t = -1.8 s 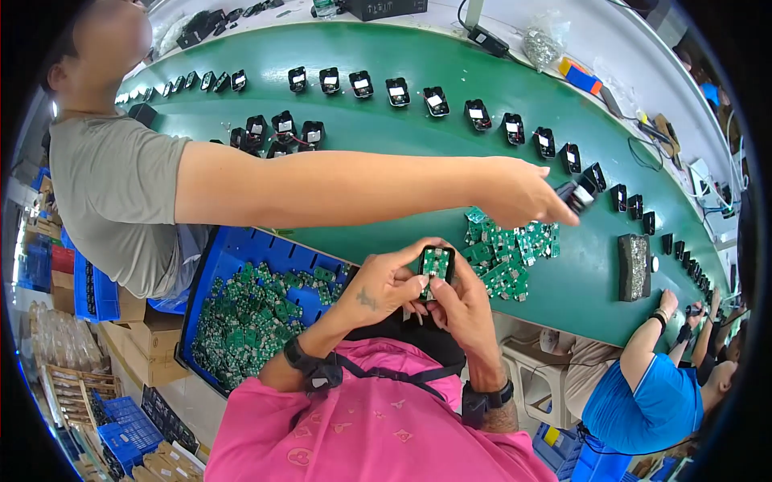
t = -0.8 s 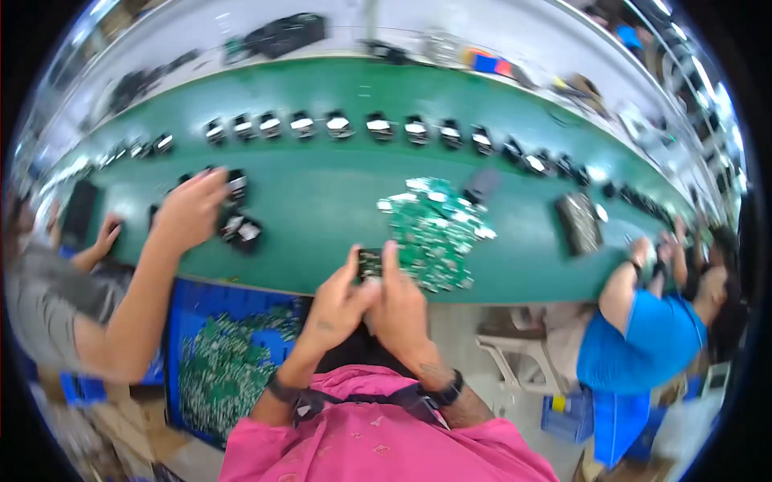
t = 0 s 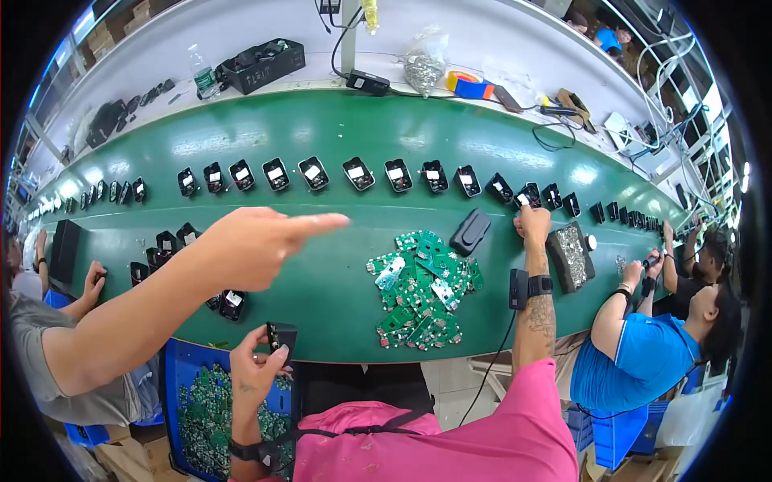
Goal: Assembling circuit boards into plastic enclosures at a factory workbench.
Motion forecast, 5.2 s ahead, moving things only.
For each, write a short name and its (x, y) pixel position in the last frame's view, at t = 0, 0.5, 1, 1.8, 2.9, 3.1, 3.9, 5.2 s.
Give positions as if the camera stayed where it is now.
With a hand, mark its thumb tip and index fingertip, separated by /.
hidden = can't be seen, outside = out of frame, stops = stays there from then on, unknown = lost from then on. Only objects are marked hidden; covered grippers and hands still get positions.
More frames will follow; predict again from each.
black enclosure with green circuit board: (281, 340) (265, 317) (165, 187) hidden (164, 177) stops
black plastic enclosure: (527, 196) (559, 284) (553, 284) (553, 284) (553, 284) (553, 284) hidden hidden
black plastic enclosure: (187, 182) (187, 182) (187, 182) (176, 175) (339, 314) (339, 314) (339, 314) (353, 320)
green circuit board: hidden hidden hidden hidden (381, 356) (377, 342) (353, 306) (360, 332)
left hand: (280, 349)/(272, 327) (269, 326)/(258, 308) (169, 197)/(157, 200) (184, 192)/(176, 171) (370, 367)/(372, 368) (364, 361)/(363, 354) (351, 324)/(337, 283) (360, 348)/(343, 307)
right hand: (524, 205)/(520, 217) (577, 289)/(578, 298) (501, 315)/(504, 321) (493, 301)/(497, 305) (394, 349)/(396, 345) (394, 337)/(395, 338) (373, 302)/(373, 308) (371, 329)/(372, 326)

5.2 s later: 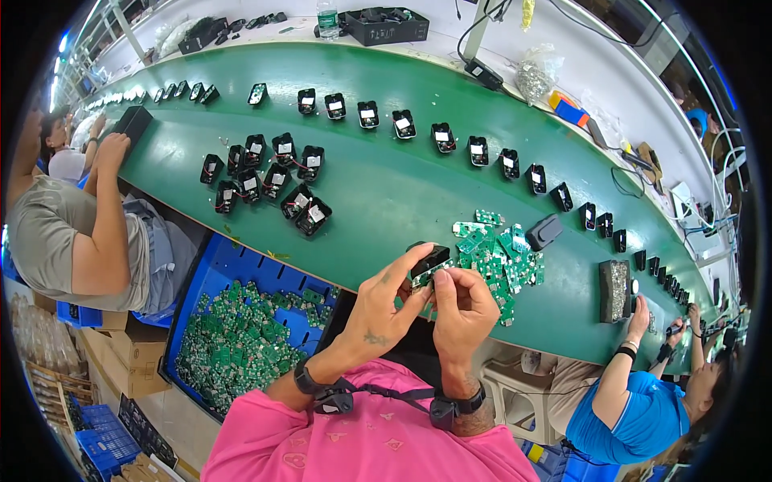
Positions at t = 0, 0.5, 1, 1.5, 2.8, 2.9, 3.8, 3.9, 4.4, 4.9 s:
black plastic enclosure: (428, 259) (425, 258) (424, 256) (416, 254) (318, 235) (317, 235) (309, 241) (306, 243) (321, 238) (319, 234)
green circuit board: (431, 274) (432, 276) (430, 277) (421, 273) (329, 255) (328, 255) (328, 258) (328, 258) (331, 254) (333, 250)
left hand: (425, 289)/(425, 243) (424, 289)/(427, 247) (418, 291)/(427, 246) (412, 289)/(411, 241) (327, 274)/(311, 220) (326, 274)/(311, 220) (323, 276)/(309, 224) (322, 276)/(304, 221) (328, 276)/(323, 224) (333, 270)/(314, 216)
right hand: (441, 274)/(441, 272) (449, 278)/(452, 277) (439, 292)/(443, 288) (437, 281)/(433, 281) (349, 263)/(349, 262) (348, 267)/(348, 264) (346, 268)/(345, 263) (349, 268)/(348, 264) (354, 263)/(358, 262) (338, 254)/(343, 253)

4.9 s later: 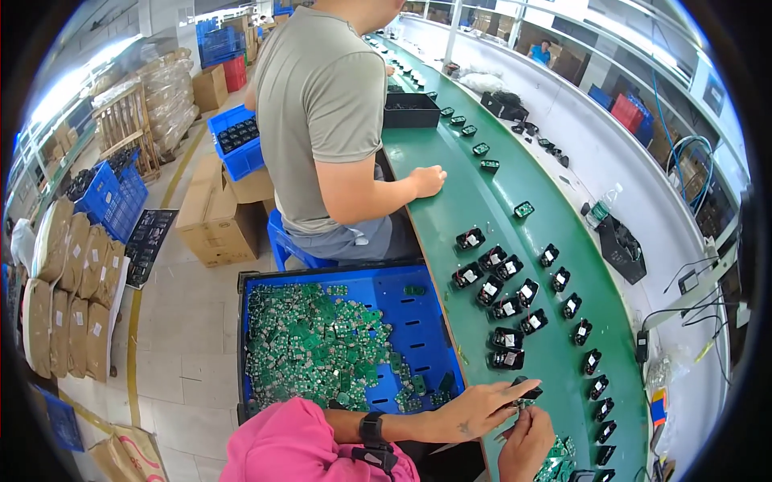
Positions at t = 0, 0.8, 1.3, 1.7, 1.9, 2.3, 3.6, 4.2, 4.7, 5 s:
black plastic enclosure: (526, 388) (568, 428) (577, 437) (553, 437) (550, 444) (524, 456) (536, 470) (530, 478) stops
green circuit board: (522, 404) (558, 439) (564, 448) (543, 449) (537, 453) (521, 462) (530, 474) (530, 478) (529, 472) (535, 475)
left hand: (508, 412)/(538, 378) (524, 441)/(552, 413) (531, 446)/(568, 429) (514, 447)/(543, 431) (512, 442)/(540, 432) (491, 457)/(512, 433) (506, 462)/(534, 451) (513, 472)/(527, 457) (518, 460)/(525, 449) (519, 459)/(524, 459)
right hand: (525, 410)/(520, 409) (535, 449)/(537, 448) (535, 455)/(540, 454) (520, 451)/(524, 450) (506, 447)/(510, 449) (504, 459)/(498, 462) (519, 473)/(509, 479) (521, 477)/(525, 471) (525, 466)/(520, 457) (533, 473)/(518, 474)

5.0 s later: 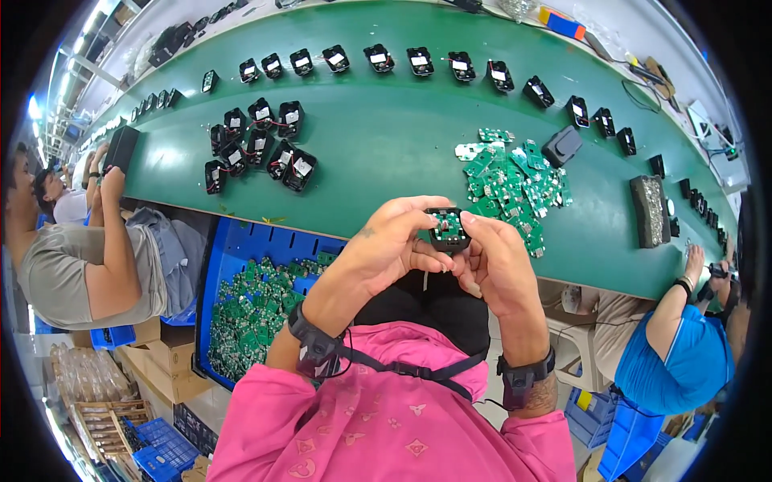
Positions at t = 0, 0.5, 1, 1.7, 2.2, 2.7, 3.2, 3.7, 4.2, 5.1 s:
black plastic enclosure: (448, 230) (433, 235) (387, 184) (227, 76) (218, 73) stops
green circuit board: (448, 224) (433, 233) (383, 183) (226, 74) (218, 72) stops
black plastic enclosure: (302, 63) (302, 63) (302, 63) (302, 63) (299, 61) (415, 182) (423, 178) stops
green circuit board: hidden hidden hidden hidden hidden (485, 174) (406, 213) (440, 244) (436, 211) (436, 208)
left hand: (430, 218)/(448, 205) (437, 256)/(455, 198) (419, 207)/(403, 158) (234, 87)/(220, 86) (289, 88)/(292, 60) (396, 209)/(415, 159) (381, 216)/(392, 199) (384, 257)/(384, 241) (393, 233)/(389, 207) (422, 221)/(424, 178)
right hand: (467, 212)/(453, 233) (453, 243)/(451, 207) (405, 237)/(443, 168) (413, 233)/(416, 223) (413, 234)/(415, 223) (497, 165)/(511, 170) (399, 253)/(402, 240) (456, 247)/(456, 245) (450, 212)/(453, 212) (450, 206)/(457, 211)

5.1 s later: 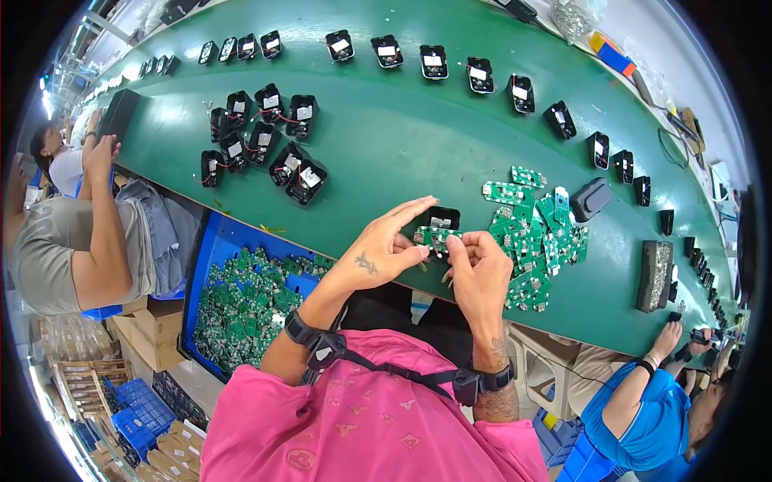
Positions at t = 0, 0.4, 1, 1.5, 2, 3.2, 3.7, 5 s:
black plastic enclosure: (443, 227) (445, 230) (469, 256) (476, 271) (466, 269) (452, 271) (452, 283) (451, 304)
green circuit board: (438, 239) (439, 232) (463, 266) (463, 284) (461, 279) (463, 279) (466, 286) (460, 316)
left hand: (421, 251)/(431, 205) (432, 250)/(440, 203) (444, 286)/(458, 226) (449, 299)/(467, 242) (441, 299)/(457, 237) (434, 296)/(455, 243) (434, 304)/(462, 260) (435, 293)/(449, 252)
right hand: (453, 238)/(459, 243) (461, 243)/(465, 238) (456, 289)/(468, 280) (470, 294)/(472, 288) (461, 297)/(461, 285) (467, 295)/(470, 285) (468, 300)/(468, 299) (481, 318)/(481, 324)

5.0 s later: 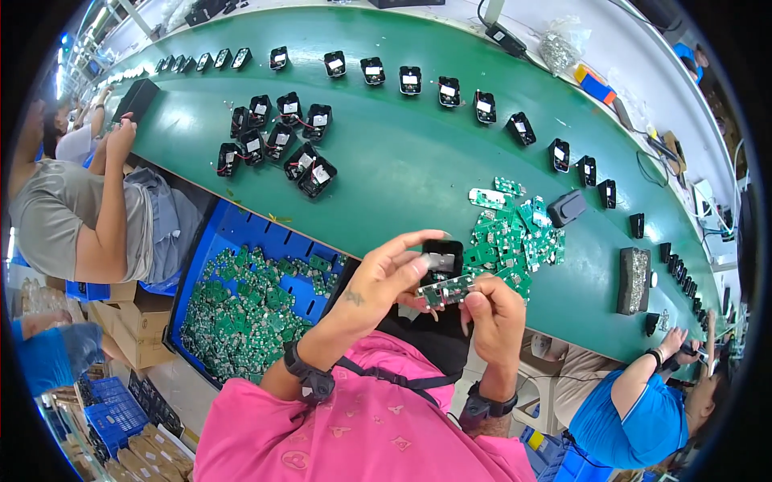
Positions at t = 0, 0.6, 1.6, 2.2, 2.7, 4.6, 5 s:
black plastic enclosure: (442, 263) (456, 273) (460, 267) (458, 252) (443, 244) (293, 58) (293, 58)
green circuit board: (448, 290) (456, 282) (457, 268) (458, 254) (443, 240) (294, 57) (294, 57)
black plastic enclosure: (335, 64) (335, 64) (335, 64) (335, 64) (335, 64) (374, 107) (439, 192)
left hand: (426, 266)/(438, 236) (437, 288)/(455, 247) (447, 274)/(453, 243) (449, 247)/(451, 220) (433, 235)/(445, 226) (373, 121)/(383, 90) (451, 234)/(455, 187)
right hand: (467, 290)/(467, 299) (466, 280)/(465, 284) (468, 261)/(469, 241) (468, 248)/(465, 232) (456, 227)/(445, 250) (532, 218)/(536, 200) (520, 212)/(519, 203)

